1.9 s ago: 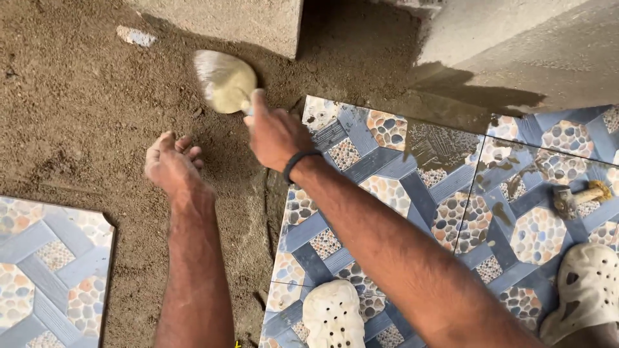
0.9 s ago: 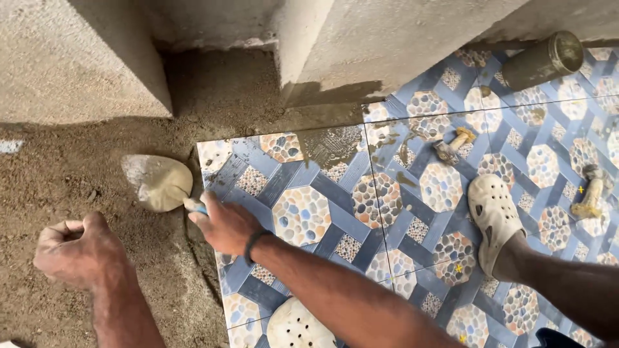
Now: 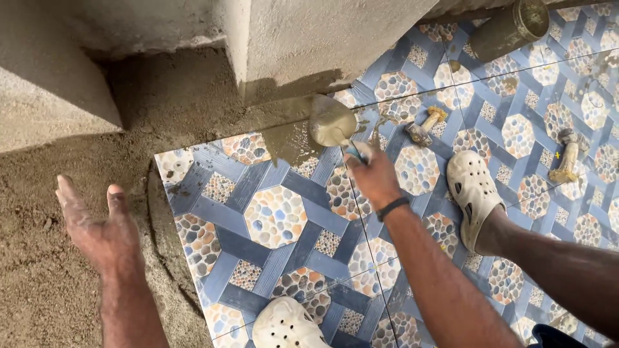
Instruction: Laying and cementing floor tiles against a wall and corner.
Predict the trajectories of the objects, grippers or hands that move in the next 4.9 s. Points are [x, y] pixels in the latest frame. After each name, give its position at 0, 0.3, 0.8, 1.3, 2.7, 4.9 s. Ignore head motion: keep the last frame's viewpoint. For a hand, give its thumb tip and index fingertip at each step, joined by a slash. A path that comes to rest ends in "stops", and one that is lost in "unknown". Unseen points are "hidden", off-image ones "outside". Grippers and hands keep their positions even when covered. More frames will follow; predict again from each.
blue-handled trowel: [337, 129] [366, 121] [310, 159] [303, 123] [317, 127] [523, 160]
left hand: [125, 187]/[58, 177] [113, 190]/[74, 176] [125, 180]/[93, 172] [126, 184]/[98, 169] [134, 180]/[103, 168] unknown
right hand: [347, 156]/[352, 144] [375, 161]/[379, 153] [312, 139]/[307, 143] [311, 107]/[307, 110] [317, 113]/[317, 114] [575, 129]/[575, 127]

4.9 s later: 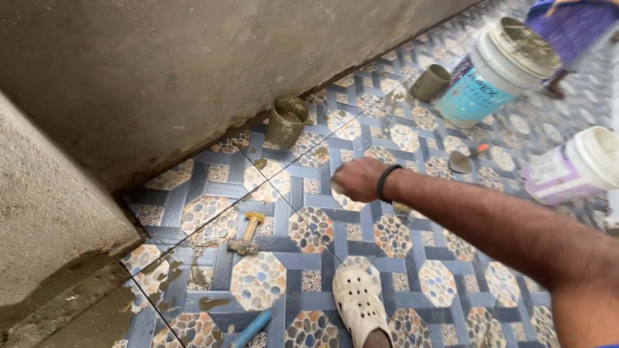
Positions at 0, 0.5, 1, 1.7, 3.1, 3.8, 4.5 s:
cement-coated mug: [286, 122] [286, 122] [280, 126] [133, 238] outside outside outside
right hand: [338, 196]/[343, 190] [302, 123]/[302, 111] [296, 129]/[300, 122] [170, 249]/[158, 244] outside outside outside

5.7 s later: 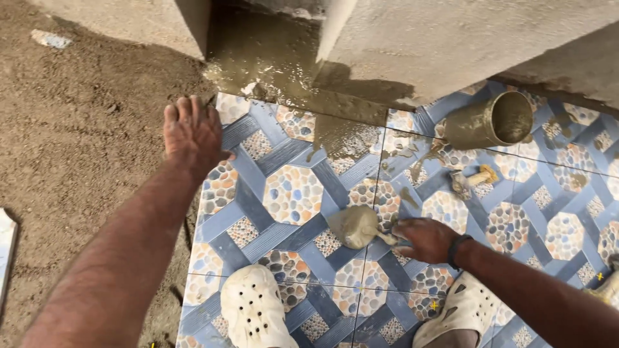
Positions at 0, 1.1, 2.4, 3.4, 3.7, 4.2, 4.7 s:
blue-handled trowel: [366, 229] [274, 44] [325, 105] [409, 106] [405, 107] [349, 95] [251, 73]
left hand: [230, 161]/[201, 109] [230, 160]/[220, 142] [240, 162]/[222, 136] [244, 158]/[226, 141] [245, 159]/[227, 141] [243, 160]/[224, 137] [239, 159]/[223, 132]
right hand: [399, 254]/[397, 230] [292, 71]/[300, 72] [347, 137]/[360, 130] [427, 122]/[434, 109] [428, 117]/[447, 106] [371, 100]/[395, 94] [266, 74]/[279, 66]

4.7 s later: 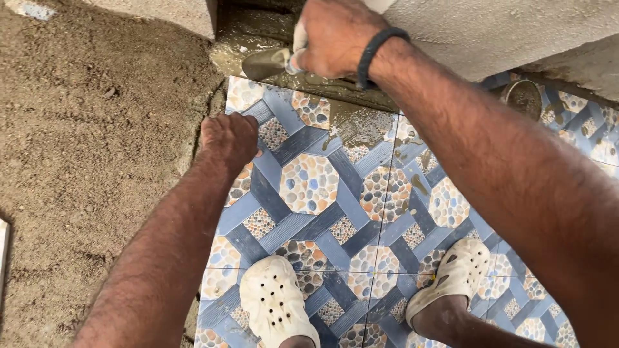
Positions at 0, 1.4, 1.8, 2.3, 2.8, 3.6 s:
blue-handled trowel: [275, 63] [335, 79] [260, 74] [335, 94] [353, 159] [376, 212]
left hand: [254, 153]/[236, 125] [255, 159]/[246, 101] [254, 161]/[247, 103] [262, 156]/[253, 101] [307, 156]/[304, 115] [248, 99]/[220, 56]
right hand: [299, 66]/[310, 58] [362, 87]/[374, 84] [296, 97]/[295, 76] [371, 118]/[368, 97] [387, 184]/[379, 165] [408, 207]/[407, 196]

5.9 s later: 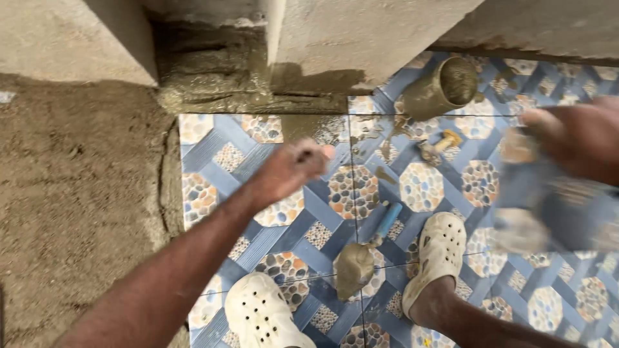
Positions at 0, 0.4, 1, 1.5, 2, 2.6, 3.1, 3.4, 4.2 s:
L-shaped cut patterned tile: [551, 193] [299, 175] [248, 128] [232, 103] [233, 83] [236, 75] [236, 79] stops
left hand: [326, 159]/[324, 163] [281, 198]/[282, 196] [214, 138]/[219, 143] [204, 108]/[204, 119] [193, 102]/[181, 92] [195, 92]/[185, 86] [189, 96]/[183, 88] [186, 99]/[178, 94] [188, 103]/[179, 92]
right hand: [485, 121]/[512, 140] [263, 113]/[286, 111] [378, 147]/[376, 145] [356, 121]/[356, 121] [349, 105]/[353, 105] [348, 99]/[357, 97] [352, 99]/[355, 98] [347, 100]/[348, 100] [347, 105]/[348, 105]

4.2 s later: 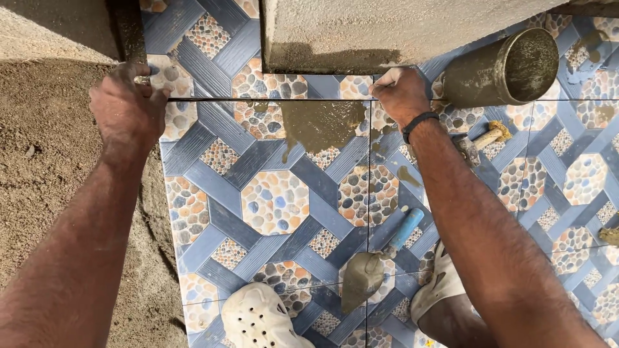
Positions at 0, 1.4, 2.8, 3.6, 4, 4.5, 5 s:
small wooden-handled hammer: [482, 142] [482, 142] [482, 142] [482, 142] [482, 142] [431, 137] [199, 23]
left hand: [161, 91]/[148, 75] [164, 99]/[150, 78] [155, 99]/[153, 76] [155, 102]/[150, 78] [201, 126]/[170, 96] [228, 144]/[182, 107] [225, 145]/[179, 110]
right hand: [373, 90]/[374, 90] [370, 89]/[376, 88] [374, 87]/[377, 85] [373, 87]/[378, 87] [430, 152]/[447, 131] [431, 144]/[430, 137] [166, 24]/[155, 2]

